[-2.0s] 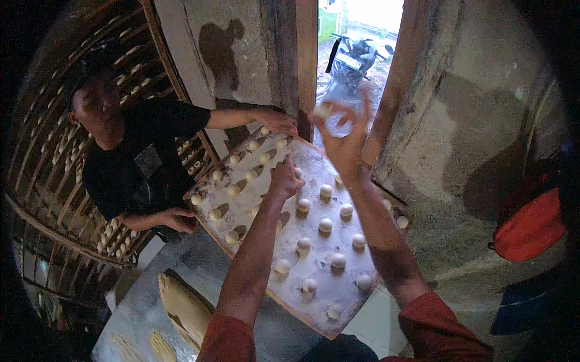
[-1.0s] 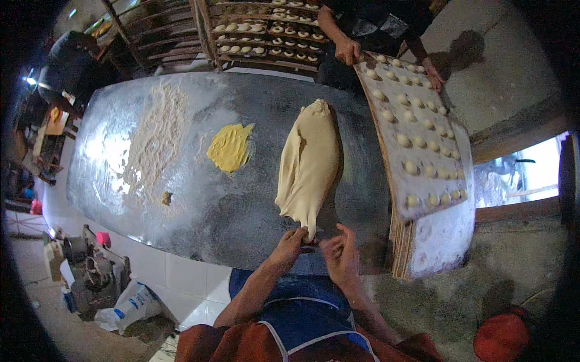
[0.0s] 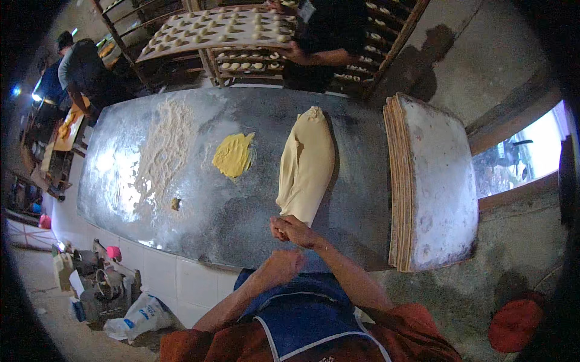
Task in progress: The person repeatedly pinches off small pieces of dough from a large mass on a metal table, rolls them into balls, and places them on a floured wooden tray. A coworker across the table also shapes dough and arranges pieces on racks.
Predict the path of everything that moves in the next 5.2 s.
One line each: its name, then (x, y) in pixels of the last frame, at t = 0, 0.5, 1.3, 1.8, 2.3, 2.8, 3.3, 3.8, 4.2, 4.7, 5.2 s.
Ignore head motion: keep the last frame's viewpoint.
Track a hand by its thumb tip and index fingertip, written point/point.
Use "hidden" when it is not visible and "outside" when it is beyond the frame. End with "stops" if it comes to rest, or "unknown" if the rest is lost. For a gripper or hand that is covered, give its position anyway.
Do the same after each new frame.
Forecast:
small dough ball: hidden hidden hidden hidden (339, 211) (429, 226) stops
small dough ball: hidden hidden hidden hidden (387, 246) (424, 256) stops
left hand: (308, 268)/(303, 266) (252, 219)/(247, 209) (256, 218)/(251, 215) (244, 234)/(240, 228) (351, 229)/(366, 220) (355, 255)/(358, 236) (302, 228)/(300, 217) (307, 219)/(309, 227) (300, 273)/(299, 267) (248, 228)/(243, 220) (263, 228)/(259, 225)
right hand: (273, 221)/(277, 234) (331, 221)/(341, 213) (331, 226)/(340, 223) (349, 238)/(355, 236) (384, 253)/(394, 241) (402, 279)/(433, 273) (313, 225)/(302, 230) (305, 266)/(308, 261) (258, 233)/(261, 244) (337, 238)/(342, 226) (324, 232)/(333, 226)

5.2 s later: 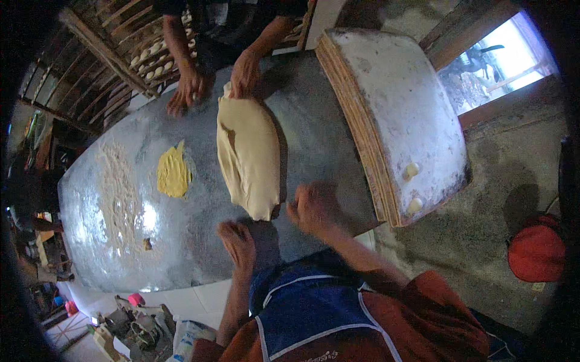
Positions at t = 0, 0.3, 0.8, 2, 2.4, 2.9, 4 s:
large dough mass: (248, 156) (248, 156) (248, 156) (251, 149) (259, 149) (255, 151) (255, 142)
small dough ball: hidden hidden (219, 247) (437, 173) stops
left hand: (237, 227)/(232, 226) (228, 219)/(219, 219) (221, 249)/(218, 241) (273, 249)/(276, 244) (286, 213)/(300, 218) (288, 195)/(292, 204) (233, 233)/(228, 232)
right hand: (300, 209)/(309, 200) (310, 199)/(318, 190) (318, 219)/(322, 215) (279, 201)/(276, 184) (296, 207)/(293, 210) (302, 272)/(307, 264) (319, 222)/(326, 210)

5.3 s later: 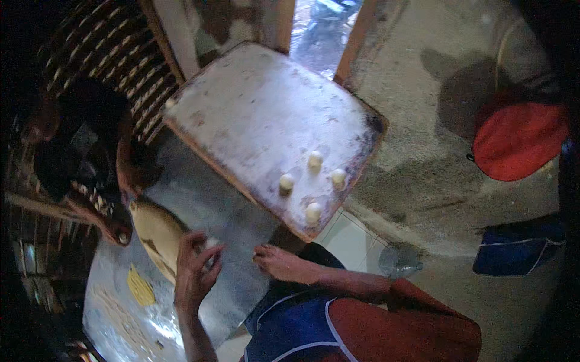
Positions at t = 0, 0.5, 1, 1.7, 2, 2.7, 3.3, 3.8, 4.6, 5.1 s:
large dough mass: (159, 235) (159, 235) (164, 250) stops
small dough ball: (211, 244) (335, 141) stops
small dough ball: hidden hidden hidden hidden hidden hidden (199, 308) (201, 317) (205, 332) (311, 126)
small dough ball: hidden hidden hidden (259, 315) (206, 318) hidden hidden (245, 266) (265, 242) (326, 183)
left hand: (216, 258)/(219, 244) (333, 155)/(333, 120) (210, 285)/(199, 285) (218, 277)/(229, 278) (247, 301)/(243, 299) (216, 299)/(206, 299) (193, 305)/(187, 309) (210, 308)/(204, 310) (205, 327)/(199, 322) (312, 143)/(314, 99)
right hand: (263, 265)/(256, 256) (354, 167)/(389, 142) (268, 282)/(261, 268) (254, 324)/(242, 316) (209, 325)/(202, 323) (231, 277)/(225, 265) (234, 234)/(231, 228) (240, 264)/(239, 256) (258, 248)/(260, 243) (324, 195)/(333, 167)

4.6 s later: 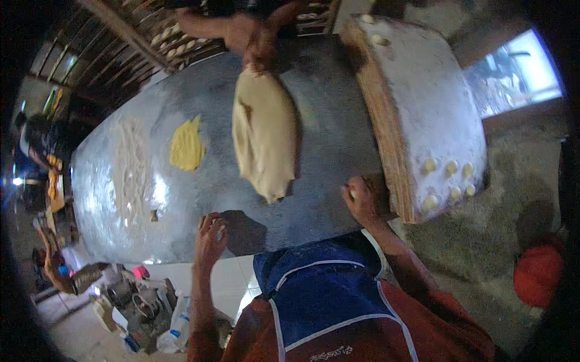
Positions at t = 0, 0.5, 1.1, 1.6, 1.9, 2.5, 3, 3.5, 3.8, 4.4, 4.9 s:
large dough mass: (265, 134) (265, 134) (265, 134) (261, 133) (258, 132) (252, 140) (259, 130) stops
small dough ball: (219, 235) (487, 147) (475, 165) stops
small dough ball: (351, 193) (463, 190) (478, 182) stops
small dough ball: hidden hidden hidden hidden (291, 203) (229, 229) (327, 201) (334, 199) (339, 197) (348, 195) (445, 195)
left hand: (224, 232)/(223, 222) (477, 157)/(501, 136) (354, 201)/(349, 181) (283, 217)/(274, 208) (275, 188)/(290, 192) (288, 249)/(283, 250) (229, 208)/(218, 205) (252, 205)/(245, 205) (234, 200)/(228, 200) (217, 218)/(213, 217) (260, 199)/(271, 188)
right hand: (341, 194)/(346, 191) (457, 197)/(476, 183) (457, 222)/(465, 215) (273, 190)/(264, 206) (285, 216)/(293, 211) (223, 229)/(232, 234) (320, 179)/(326, 166) (299, 194)/(306, 183) (308, 174)/(317, 162) (339, 193)/(345, 191) (322, 204)/(323, 193)

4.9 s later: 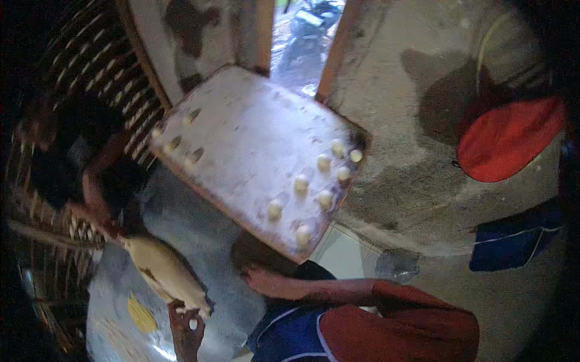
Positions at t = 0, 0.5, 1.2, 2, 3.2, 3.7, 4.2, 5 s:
small dough ball: (193, 323) (348, 117) (346, 128) stops
small dough ball: (323, 210) (409, 115) (365, 139) stops
small dough ball: hidden hidden hidden hidden hidden (204, 340) (198, 315) (191, 236)
small dough ball: hidden hidden hidden (223, 306) hidden (257, 273) (255, 270) (251, 263)
left hand: (198, 320)/(196, 310) (350, 119)/(347, 88) (225, 326)/(208, 324) (208, 299)/(214, 297) (213, 318)/(206, 320) (205, 333)/(199, 336) (192, 333)/(187, 335) (200, 248)/(183, 226)
right hand: (250, 287)/(244, 278) (399, 120)/(438, 102) (267, 300)/(259, 289) (223, 319)/(229, 313) (238, 308)/(234, 300) (249, 283)/(243, 272) (226, 274)/(226, 268) (251, 274)/(243, 263)

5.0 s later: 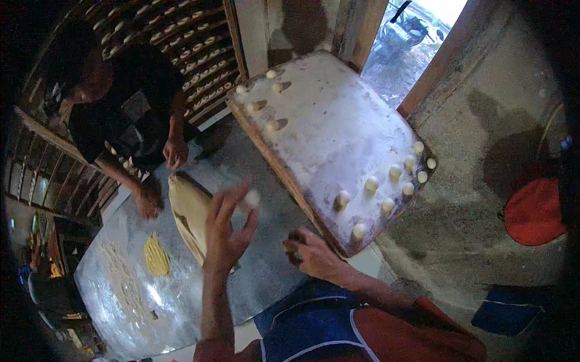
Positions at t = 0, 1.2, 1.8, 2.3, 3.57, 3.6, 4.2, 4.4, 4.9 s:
large dough mass: (192, 215) (202, 232) stops
small dough ball: (251, 199) (297, 152) stops
small dough ball: (292, 244) (316, 171) stops
small dough ball: hidden hidden hidden hidden (203, 306) (204, 302) (217, 305) (220, 305) hidden
small dough ball: hidden hidden (216, 310) hidden (250, 273) (243, 271) (280, 270) (291, 269) hidden
left hand: (255, 214)/(247, 187) (238, 280)/(251, 279) (258, 304)/(254, 298) (197, 289)/(185, 287) (207, 306)/(200, 300) (209, 304)/(201, 298) (211, 280)/(202, 282) (223, 301)/(216, 300) (201, 283)/(194, 285)
right hand: (289, 254)/(286, 242) (249, 282)/(253, 281) (218, 314)/(206, 309) (260, 254)/(258, 233) (249, 273)/(250, 266) (243, 275)/(244, 269) (254, 251)/(259, 240) (282, 263)/(282, 253) (259, 246)/(262, 239)

